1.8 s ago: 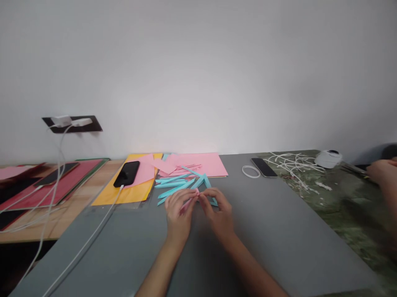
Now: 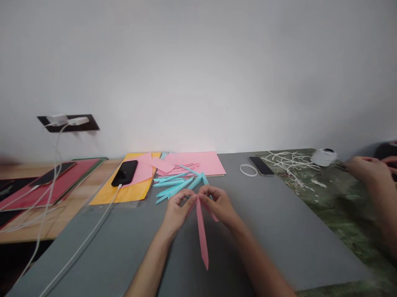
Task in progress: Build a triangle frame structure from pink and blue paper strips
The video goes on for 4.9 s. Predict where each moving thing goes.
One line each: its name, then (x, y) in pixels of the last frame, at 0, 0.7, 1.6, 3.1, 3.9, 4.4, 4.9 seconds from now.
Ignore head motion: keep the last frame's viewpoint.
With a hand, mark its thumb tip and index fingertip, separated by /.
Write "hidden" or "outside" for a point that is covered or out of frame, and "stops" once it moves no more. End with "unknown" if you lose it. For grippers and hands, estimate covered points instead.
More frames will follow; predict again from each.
pink three-legged paper strip assembly: (202, 221) (206, 198) (191, 207) (208, 206) (207, 205) (199, 194) (210, 201)
left hand: (196, 196)/(197, 198) (187, 193)/(188, 182) (192, 197)/(193, 192) (194, 198)/(196, 198) (193, 197)/(194, 197) (187, 191)/(187, 191) (193, 194)/(193, 194)
right hand: (200, 195)/(200, 199) (206, 188)/(206, 190) (193, 201)/(192, 190) (198, 199)/(196, 198) (196, 198)/(195, 200) (200, 195)/(198, 196) (196, 197)/(197, 199)

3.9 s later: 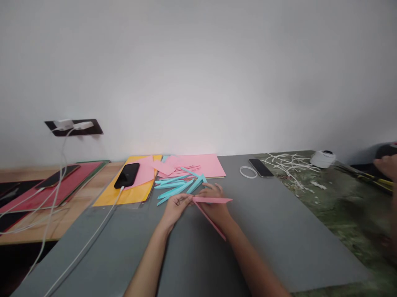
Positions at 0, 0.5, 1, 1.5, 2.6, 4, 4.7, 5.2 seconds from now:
pink three-legged paper strip assembly: (207, 206) (200, 196) (210, 203) (205, 198) (203, 211) (188, 206) (193, 203) (193, 199)
blue paper pyramid frame: (201, 182) (201, 182) (201, 182) (201, 182) (201, 182) (206, 185) (204, 189) (203, 191)
left hand: (194, 198)/(195, 198) (188, 192)/(188, 192) (193, 195)/(194, 195) (190, 193)/(192, 198) (192, 196)/(195, 195) (177, 223)/(178, 219) (183, 219)/(184, 215) (192, 211)/(186, 207)
right hand: (197, 199)/(196, 201) (200, 196)/(199, 197) (197, 198)/(198, 200) (194, 202)/(195, 206) (199, 196)/(196, 198) (210, 188)/(211, 185) (211, 188)/(208, 185) (217, 187)/(208, 184)

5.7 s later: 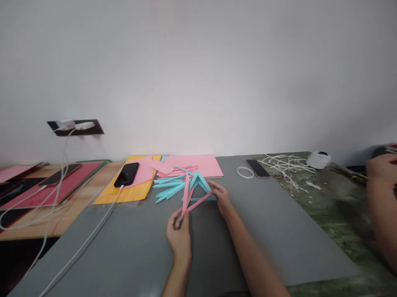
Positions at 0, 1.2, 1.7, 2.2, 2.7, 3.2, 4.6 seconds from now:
pink three-legged paper strip assembly: (190, 200) (190, 201) (191, 198) (198, 191) (199, 188) (186, 203) (186, 198)
blue paper pyramid frame: (200, 189) (202, 189) (196, 194) (196, 194) (202, 197) (187, 211) (188, 207)
right hand: (210, 191)/(207, 181) (208, 195)/(207, 183) (210, 189)/(207, 186) (210, 186)/(209, 184) (210, 184)/(210, 179) (201, 189)/(200, 182) (207, 172)/(207, 174)

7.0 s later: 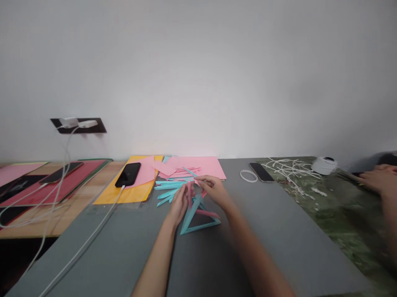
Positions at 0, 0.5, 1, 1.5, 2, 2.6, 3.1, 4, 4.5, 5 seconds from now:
pink three-legged paper strip assembly: (195, 202) (195, 208) (191, 211) (190, 213) (190, 210) (190, 210) (189, 210) (189, 214) stops
left hand: (186, 185)/(192, 183) (191, 187)/(194, 184) (187, 184)/(189, 188) (186, 184)/(185, 183) (184, 183)/(185, 181) (182, 184)/(184, 183) (179, 184)/(182, 181) (186, 183)/(186, 184) stops
right hand: (198, 182)/(194, 179) (200, 186)/(194, 179) (189, 183)/(184, 182) (192, 182)/(186, 179) (190, 182)/(185, 177) (190, 180)/(185, 177) (192, 181)/(184, 179) (189, 182)/(185, 174) (189, 183)/(184, 176) (188, 182)/(182, 181)

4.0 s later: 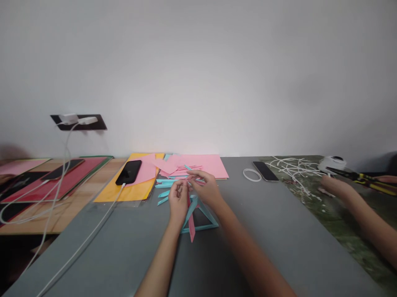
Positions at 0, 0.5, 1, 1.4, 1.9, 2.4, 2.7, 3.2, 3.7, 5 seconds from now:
pink three-legged paper strip assembly: (190, 214) (191, 215) (191, 214) (191, 214) (191, 214) (191, 214) (203, 210) (194, 194) (196, 188) (207, 206)
blue paper pyramid frame: (198, 217) (198, 217) (198, 217) (198, 217) (198, 217) (198, 217) (198, 217) (198, 217) (200, 202) (203, 211)
single folded pink paper strip: (200, 181) (203, 183) (204, 183) (205, 183) (205, 183) (202, 183) (195, 186) (203, 181) (202, 179) (203, 213)
left hand: (188, 182)/(188, 183) (188, 182)/(187, 183) (188, 183)/(188, 182) (189, 184)/(189, 182) (188, 184)/(188, 182) (188, 184)/(188, 182) (192, 186)/(192, 181) (183, 184)/(180, 181) (195, 191)/(193, 188) (208, 195)/(207, 193)
right hand: (191, 181)/(187, 173) (191, 181)/(186, 174) (190, 181)/(184, 180) (192, 181)/(187, 179) (192, 183)/(187, 183) (192, 182)/(187, 182) (196, 179)/(192, 180) (206, 179)/(203, 177) (208, 204)/(205, 190) (211, 194)/(209, 194)

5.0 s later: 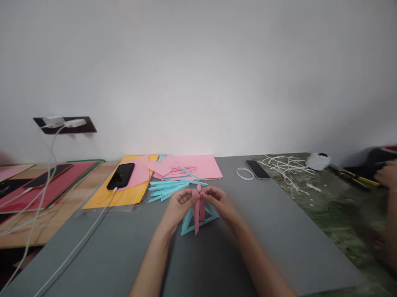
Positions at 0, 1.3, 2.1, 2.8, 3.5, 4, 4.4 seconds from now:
pink three-legged paper strip assembly: (200, 208) (193, 201) stops
single folded pink paper strip: (197, 214) (182, 210) (184, 207) stops
left hand: (201, 196)/(200, 195) (192, 190)/(192, 193) stops
right hand: (204, 195)/(202, 196) (194, 189)/(194, 192) stops

